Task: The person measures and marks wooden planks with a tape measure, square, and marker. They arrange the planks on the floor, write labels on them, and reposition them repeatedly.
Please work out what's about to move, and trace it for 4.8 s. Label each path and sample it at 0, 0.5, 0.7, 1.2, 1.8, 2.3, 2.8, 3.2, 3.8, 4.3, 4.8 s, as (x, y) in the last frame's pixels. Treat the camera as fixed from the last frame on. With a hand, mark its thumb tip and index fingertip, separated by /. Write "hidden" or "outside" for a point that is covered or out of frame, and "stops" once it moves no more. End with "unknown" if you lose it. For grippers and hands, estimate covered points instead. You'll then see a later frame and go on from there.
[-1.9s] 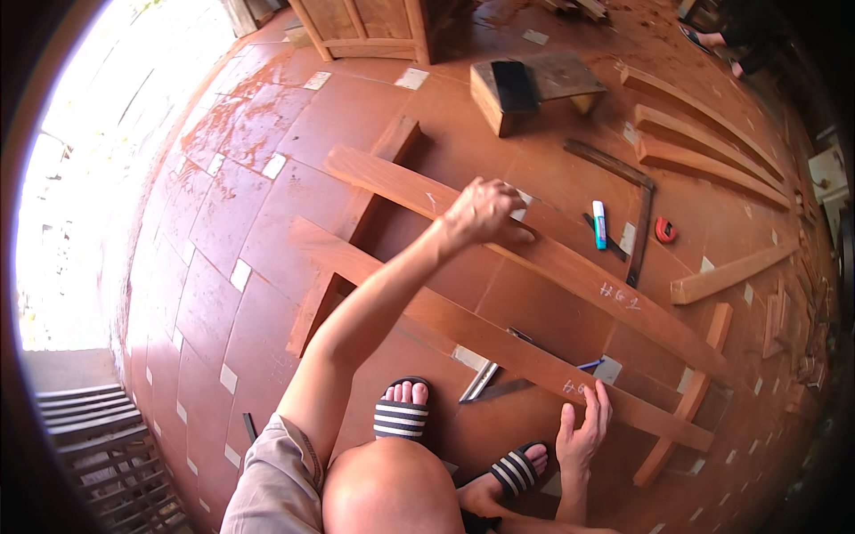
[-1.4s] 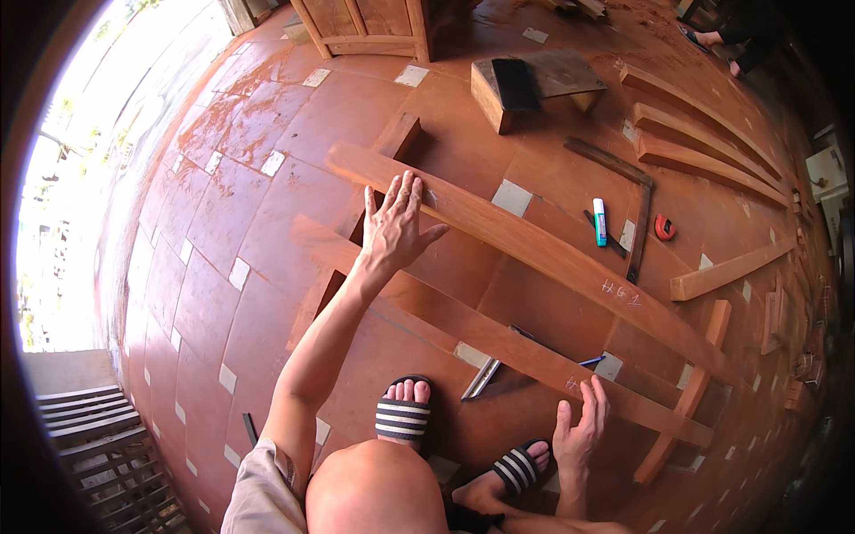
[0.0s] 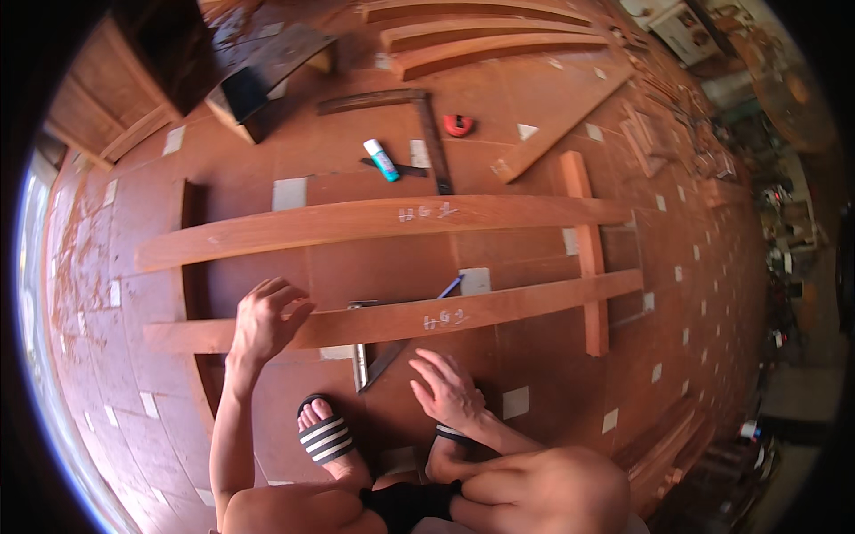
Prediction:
long wooden plank with chalk marks: (390, 216) (390, 216) (390, 216) (393, 219) (415, 237) (415, 246) stops
long wooden plank with chalk marks and wavy grain: (412, 319) (412, 319) (412, 319) (412, 319) (412, 319) (414, 319) (411, 338) (411, 347) (392, 342) (434, 335) (521, 213)
left hand: (307, 307)/(300, 300) (251, 269)/(251, 218) (240, 251)/(242, 204) (247, 251)/(245, 222) (249, 273)/(255, 236) (278, 343)/(268, 306) (292, 379)/(277, 332) (286, 384)/(281, 344) (285, 372)/(269, 349) (284, 382)/(265, 346) (429, 314)/(384, 252)
right hand: (416, 383)/(415, 362) (407, 382)/(407, 361) (410, 382)/(411, 361) (419, 381)/(419, 360) (421, 381)/(421, 360) (435, 354)/(442, 339) (457, 343)/(445, 341) (458, 346)/(446, 341) (427, 339)/(421, 342) (429, 324)/(425, 326) (707, 138)/(678, 125)

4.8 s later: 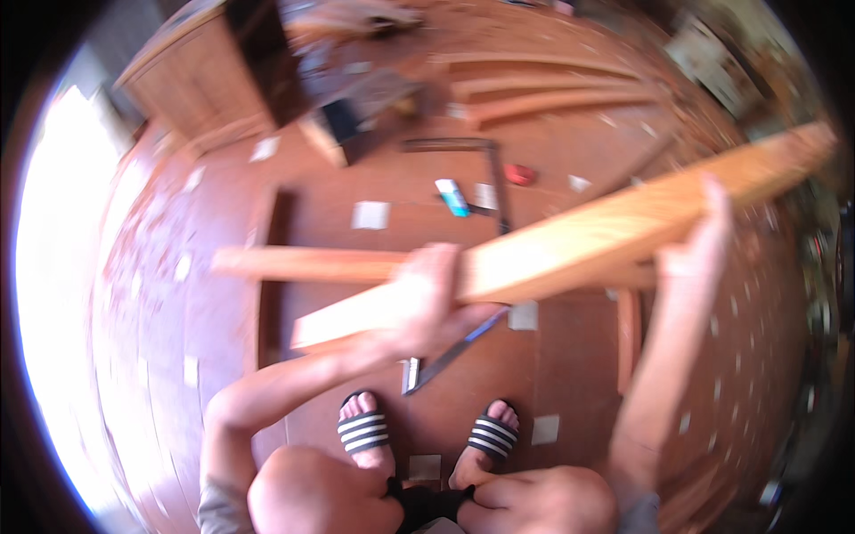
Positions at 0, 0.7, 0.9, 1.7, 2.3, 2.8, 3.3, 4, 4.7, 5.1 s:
long wooden plank with chalk marks: (387, 268) (387, 268) (387, 268) (387, 268) (387, 268) (387, 268) (387, 268) (512, 289) (542, 296) (558, 295)
long wooden plank with chalk marks and wavy grain: (568, 251) (573, 106) (469, 169) (437, 235) (443, 244) (461, 248) (463, 247) (455, 270) (447, 277) (456, 278)
left hand: (485, 315)/(457, 260) (376, 300)/(368, 296) (361, 300)/(359, 301) (332, 321)/(334, 327) (336, 319)/(337, 325) (332, 318)/(330, 319) (320, 294)/(342, 215) (315, 305)/(338, 241) (393, 296)/(395, 273) (400, 299)/(411, 277)
right hand: (709, 175)/(692, 170) (581, 164)/(576, 144) (503, 212)/(498, 188) (479, 253)/(468, 236) (471, 270)/(462, 244) (464, 273)/(456, 242) (535, 303)/(531, 230) (532, 319)/(524, 260) (601, 299)/(588, 308) (590, 291)/(584, 300)

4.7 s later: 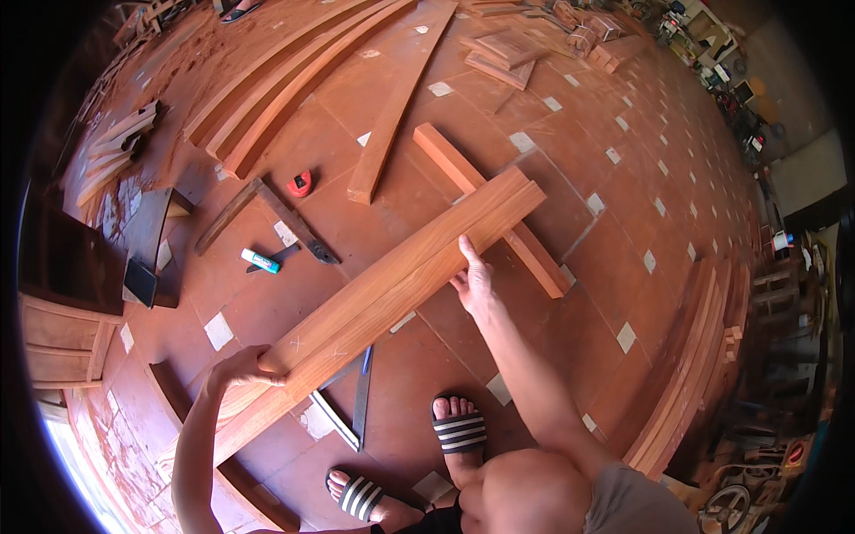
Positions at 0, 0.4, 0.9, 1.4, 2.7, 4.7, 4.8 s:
long wooden plank with chalk marks: (334, 354) (344, 340) (353, 332) (338, 355) (334, 355) (348, 355) (349, 354)
long wooden plank with chalk marks and wavy grain: (307, 335) (312, 332) (326, 322) (314, 335) (307, 336) (315, 338) (316, 339)
left hand: (283, 386)/(275, 358) (289, 385)/(288, 353) (294, 386)/(278, 335) (312, 401)/(274, 341) (281, 439)/(227, 379) (308, 405)/(268, 351) (310, 406)/(269, 351)
right hand: (459, 238)/(461, 247) (443, 237)/(450, 243) (440, 240)/(448, 246) (456, 236)/(465, 246) (405, 311)/(360, 268) (399, 328)/(354, 281) (401, 327)/(356, 280)

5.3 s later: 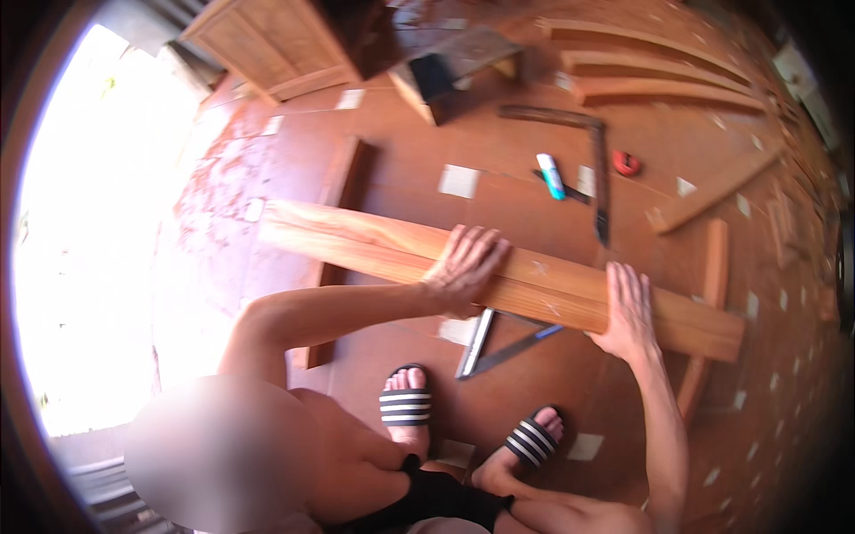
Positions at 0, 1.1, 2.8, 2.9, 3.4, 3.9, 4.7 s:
long wooden plank with chalk marks: (532, 300) (533, 298) (507, 295) (502, 292) (514, 290) (533, 299) (538, 299)
left hand: (482, 303)/(503, 237) (460, 341)/(485, 285) (415, 317)/(440, 273) (393, 302)/(406, 261) (294, 258)/(286, 230) (348, 248)/(363, 249) (322, 266)/(358, 262)
right hand: (593, 324)/(613, 263) (571, 355)/(601, 309) (577, 359)/(601, 318) (597, 362)/(623, 327) (704, 365)/(727, 364) (693, 333)/(674, 329) (700, 318)/(688, 335)

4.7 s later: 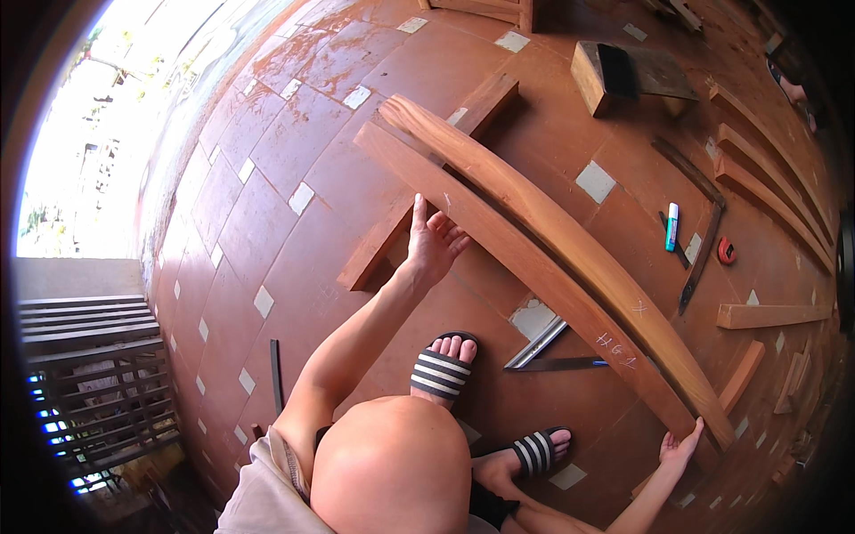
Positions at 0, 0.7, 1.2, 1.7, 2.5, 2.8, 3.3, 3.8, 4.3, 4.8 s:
long wooden plank with chalk marks: (588, 324) (605, 325) (602, 320) (586, 328) (553, 353) (543, 340) (532, 350) (528, 349) (544, 357) (550, 347)
left hand: (418, 194)/(456, 208) (503, 257)/(496, 248) (487, 266)/(491, 271) (435, 225)/(455, 232) (409, 207)/(422, 206) (395, 194)/(405, 195) (378, 205)/(402, 203) (376, 204)/(406, 204) (375, 232)/(432, 230) (392, 220)/(441, 222)
right hand: (705, 416)/(685, 424) (709, 415)/(690, 423) (708, 415)/(690, 424) (699, 431)/(680, 435) (671, 448)/(660, 437) (671, 449)/(660, 435) (657, 459)/(653, 440) (654, 472)/(653, 447) (658, 473)/(660, 448) (672, 462)/(665, 443)

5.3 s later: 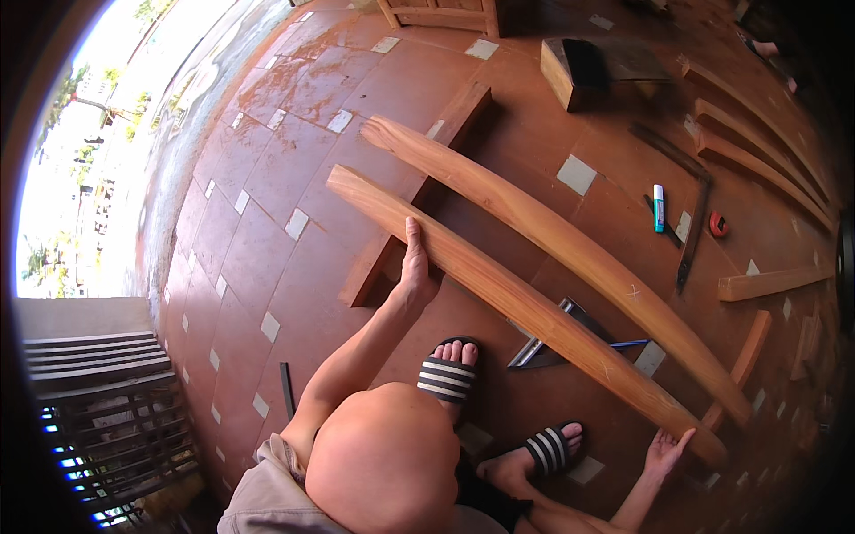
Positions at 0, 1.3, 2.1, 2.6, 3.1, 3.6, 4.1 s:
long wooden plank with chalk marks: (558, 331) (573, 343) (568, 336) (580, 319) (591, 306) (596, 318) (596, 308)
left hand: (408, 218)/(434, 227) (468, 254)/(469, 253) (420, 218)/(432, 228) (433, 190)/(442, 196) (448, 176)/(455, 177) (459, 188)/(467, 190) (474, 195)/(474, 201)
right hand: (695, 432)/(683, 422) (656, 401)/(645, 398) (687, 419)/(668, 410) (707, 397)/(692, 393) (712, 385)/(697, 383) (715, 393)/(706, 382) (720, 393)/(705, 387)

